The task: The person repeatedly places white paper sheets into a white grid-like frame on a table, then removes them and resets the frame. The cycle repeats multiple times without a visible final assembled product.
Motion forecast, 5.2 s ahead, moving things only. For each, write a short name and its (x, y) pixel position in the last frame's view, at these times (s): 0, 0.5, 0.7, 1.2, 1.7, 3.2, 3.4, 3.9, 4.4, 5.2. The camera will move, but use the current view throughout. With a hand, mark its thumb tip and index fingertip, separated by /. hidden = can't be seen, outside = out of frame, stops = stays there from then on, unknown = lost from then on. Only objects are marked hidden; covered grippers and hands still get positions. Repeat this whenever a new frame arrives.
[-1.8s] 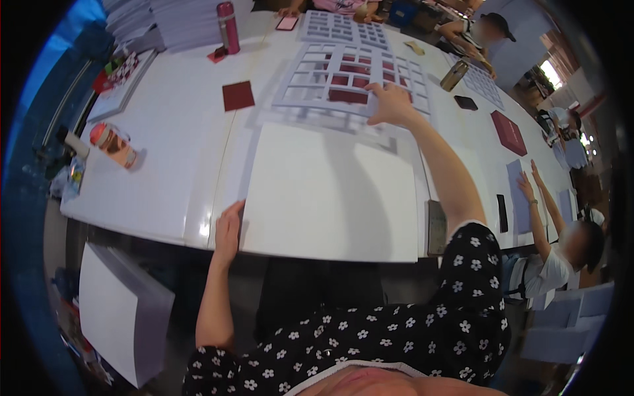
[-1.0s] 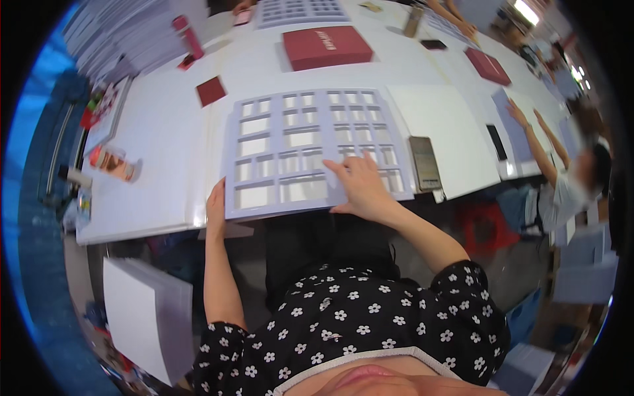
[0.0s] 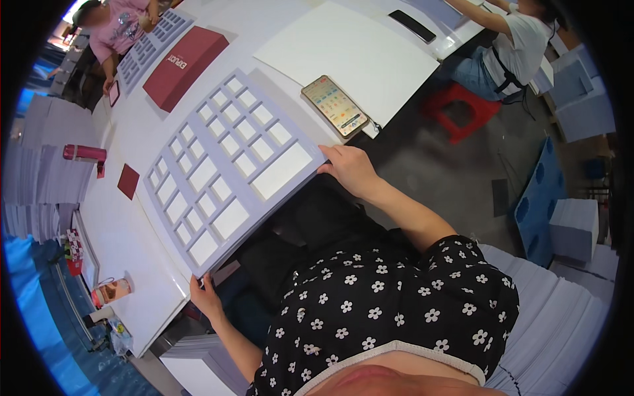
smartphone with strap: (335, 106) (335, 106) (335, 106) (333, 104) (322, 101) (164, 280) stops
left hand: (207, 273)/(198, 269) (207, 275)/(200, 274) (193, 278)/(194, 273) (172, 275)/(179, 263) (202, 265)/(205, 253) (159, 290)/(161, 279) (160, 289)/(166, 279) (173, 294)/(174, 292) (199, 278)/(187, 273) (201, 271)/(197, 262)
right hand: (320, 170)/(322, 149) (323, 169)/(327, 157) (327, 166)/(331, 145) (340, 136)/(357, 99) (352, 135)/(365, 94) (313, 234)/(299, 219) (308, 245)/(295, 228) (312, 242)/(299, 228) (329, 132)/(319, 122) (327, 136)/(323, 127)

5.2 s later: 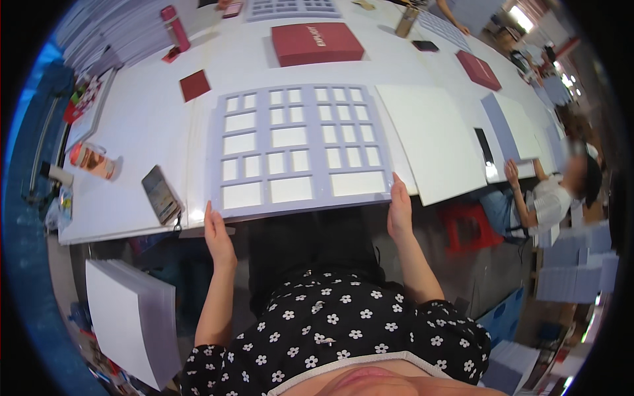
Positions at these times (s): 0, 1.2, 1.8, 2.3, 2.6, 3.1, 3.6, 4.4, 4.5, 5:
white grid frame: (301, 145) (286, 151) (286, 151) (286, 151) (286, 151) (286, 151) hidden hidden hidden hidden
white paper sheet: (434, 141) (434, 141) (438, 148) (445, 131) (447, 112) (308, 116) (310, 105) (297, 131) (299, 130) (296, 139)
left hand: (214, 213)/(211, 201) (203, 172)/(208, 169) (211, 171)/(212, 167) (210, 171)/(213, 168) (193, 175)/(199, 170) (182, 184)/(219, 169) (215, 181)/(214, 166) (213, 187)/(209, 173) stops
right hand: (399, 183)/(393, 174) (426, 192)/(430, 180) (452, 215)/(455, 210) (468, 200)/(462, 197) (465, 187)/(460, 181) (418, 174)/(415, 159) (420, 164)/(426, 151) (392, 183)/(393, 169) stops

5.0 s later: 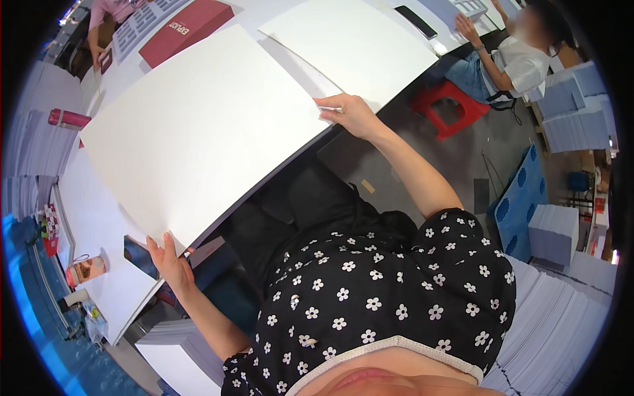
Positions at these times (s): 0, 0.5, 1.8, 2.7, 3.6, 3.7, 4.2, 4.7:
white paper sheet: (206, 135) (202, 137) (214, 138) (218, 142) (221, 139) (221, 137) (233, 129) (231, 136)
left hand: (165, 232)/(157, 222) (166, 233)/(159, 224) (175, 227)/(163, 213) (179, 227)/(166, 213) (189, 235)/(180, 227) (183, 226)/(174, 219) (146, 158)/(140, 153) (147, 159)/(140, 150)
right hand: (321, 115)/(315, 101) (326, 117)/(322, 97) (315, 164)/(290, 147) (286, 196)/(264, 163) (249, 224)/(215, 217) (248, 224)/(213, 218) (245, 228)/(213, 220) (243, 230)/(212, 221)

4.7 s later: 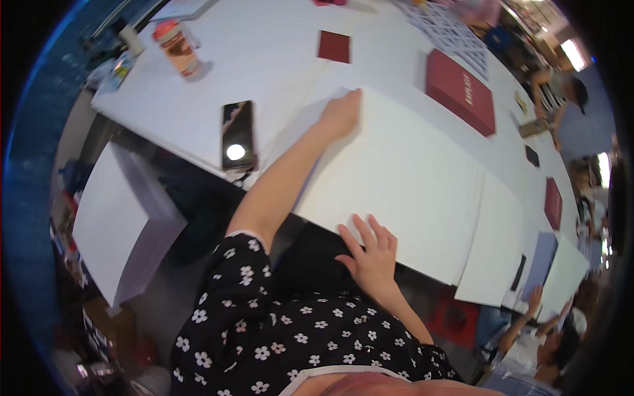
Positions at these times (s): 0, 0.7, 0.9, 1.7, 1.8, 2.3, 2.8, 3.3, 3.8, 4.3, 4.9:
white paper sheet: (394, 186) (393, 184) (388, 182) (378, 171) (381, 170) (403, 184) stops
left hand: (354, 106)/(358, 92) (357, 99)/(358, 85) (363, 96)/(364, 83) (352, 91)/(353, 77) (353, 91)/(353, 79) (416, 236)/(432, 220) (275, 199)/(259, 176) (296, 123)/(290, 105) (297, 129)/(304, 117) (294, 127)/(297, 104) (306, 136)/(302, 110)
right hand: (341, 257)/(343, 228) (369, 213)/(385, 178) (396, 155)/(416, 131) (447, 179)/(469, 172) (442, 203)/(466, 192) (383, 282)/(425, 259) (441, 285)/(455, 280) (496, 224)/(524, 225) (460, 230)/(466, 225) (460, 225)/(463, 222) (459, 230)/(466, 221)

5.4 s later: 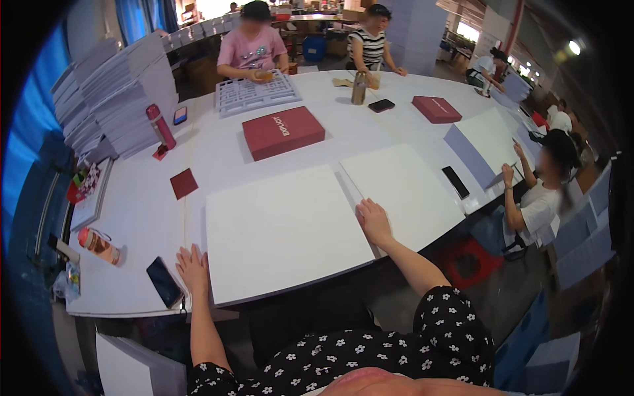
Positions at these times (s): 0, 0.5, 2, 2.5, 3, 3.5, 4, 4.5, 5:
right hand: (361, 215)/(360, 206) (361, 216)/(360, 207) (361, 216)/(360, 207) (361, 217)/(360, 207) (362, 216)/(360, 207) (361, 215)/(360, 207) (361, 216)/(360, 208) (360, 215)/(359, 208) (359, 175)/(359, 163)

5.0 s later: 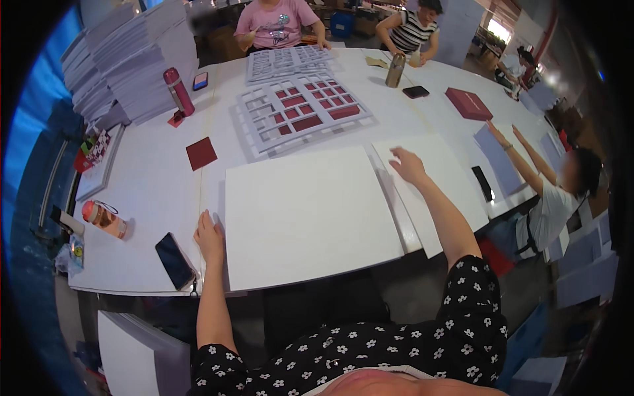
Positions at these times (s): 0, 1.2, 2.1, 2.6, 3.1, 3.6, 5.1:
white grid frame: (302, 111) (293, 124) (304, 213) (309, 214) (304, 216) stops
white paper sheet: (436, 188) (436, 188) (436, 188) (436, 188) (436, 188) (433, 191) (336, 143)
left hand: (216, 226)/(206, 212) (218, 226)/(208, 214) (209, 256)/(214, 247) (235, 287)/(219, 273) (230, 288)/(218, 279) (203, 283)/(192, 269) (182, 260)/(205, 239)
right hand: (391, 163)/(392, 150) (342, 176)/(324, 136) (354, 257)/(358, 217) (391, 259)/(400, 238) (391, 257)/(398, 240) (420, 247)/(437, 236) (411, 249)/(404, 234)

